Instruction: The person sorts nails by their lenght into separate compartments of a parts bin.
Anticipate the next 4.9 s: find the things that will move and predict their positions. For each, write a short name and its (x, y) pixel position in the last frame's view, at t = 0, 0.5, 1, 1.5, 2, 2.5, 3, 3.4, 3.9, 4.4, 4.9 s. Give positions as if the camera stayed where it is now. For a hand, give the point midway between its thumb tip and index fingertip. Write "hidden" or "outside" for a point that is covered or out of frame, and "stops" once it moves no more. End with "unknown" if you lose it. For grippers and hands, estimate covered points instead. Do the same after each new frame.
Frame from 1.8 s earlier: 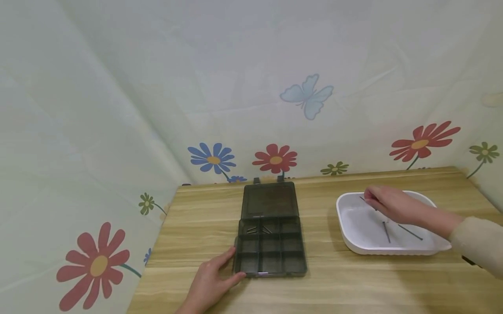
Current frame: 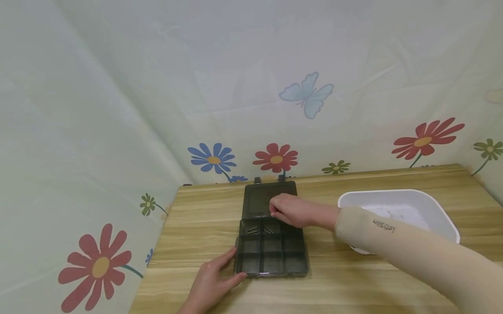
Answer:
long metal nail: (270, 216) (267, 223) (272, 230) (272, 230) (272, 230) (272, 230) hidden hidden hidden hidden hidden
long metal nail: (388, 231) (388, 231) (388, 231) (388, 231) (388, 231) (388, 231) (388, 231) (388, 231) (388, 230) (381, 229) (379, 226)
right hand: (269, 213) (266, 219) (281, 216) (314, 212) (343, 211) (360, 217) (370, 225) (375, 229) stops

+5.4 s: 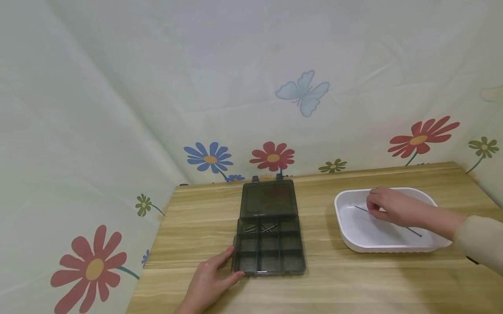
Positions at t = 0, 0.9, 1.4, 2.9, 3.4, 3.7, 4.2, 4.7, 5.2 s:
long metal nail: (364, 209) (316, 205) (286, 207) (265, 223) (267, 229) (267, 229) hidden hidden hidden
right hand: (361, 213) (315, 205) (290, 207) (267, 220) (270, 220) (276, 216) (291, 210) (313, 207) (335, 201)

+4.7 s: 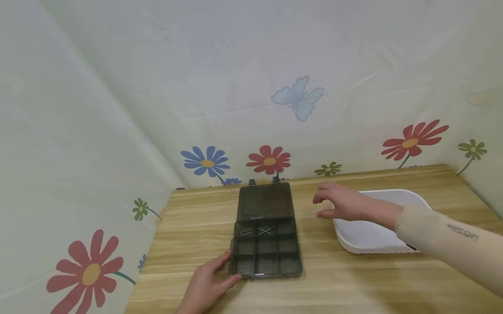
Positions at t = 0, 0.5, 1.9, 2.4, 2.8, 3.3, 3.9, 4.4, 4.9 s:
long metal nail: (401, 229) (401, 229) (401, 229) (401, 229) (399, 228) (397, 229) (390, 230) (375, 210) (350, 206)
right hand: (310, 209) (331, 203) (388, 218) (393, 228) (393, 233) (390, 231) (384, 229) (369, 213) (343, 207)

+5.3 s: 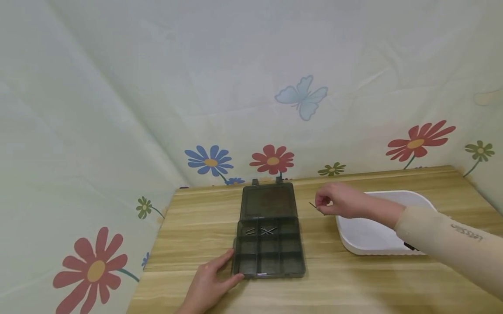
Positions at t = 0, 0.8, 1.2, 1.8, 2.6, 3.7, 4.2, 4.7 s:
long metal nail: (317, 208) (270, 217) (266, 223) (268, 229) hidden hidden hidden hidden
left hand: (235, 259) (235, 259) (235, 259) (235, 259) (235, 258) (224, 207) (230, 200) (234, 202)
right hand: (313, 207) (271, 216) (266, 219) (268, 220) (279, 207) (286, 183) (289, 186) (288, 192)

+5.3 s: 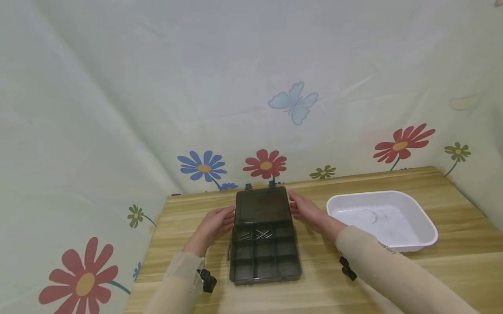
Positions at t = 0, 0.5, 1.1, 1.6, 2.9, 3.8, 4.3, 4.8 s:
left hand: (229, 207) (231, 208) (226, 206) (225, 206) (220, 202) (216, 203) (217, 206) (218, 209)

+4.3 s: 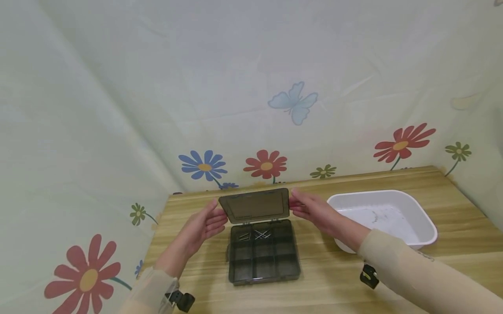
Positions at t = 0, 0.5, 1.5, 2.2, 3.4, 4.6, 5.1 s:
dark translucent parts bin lid: (255, 206) (256, 208) (259, 227) (261, 241) (264, 248) stops
left hand: (217, 205) (219, 208) (221, 230) (225, 249) (230, 260) (245, 265) (245, 267)
right hand: (284, 195) (282, 196) (285, 220) (287, 242) (286, 254) (274, 262) (275, 263)

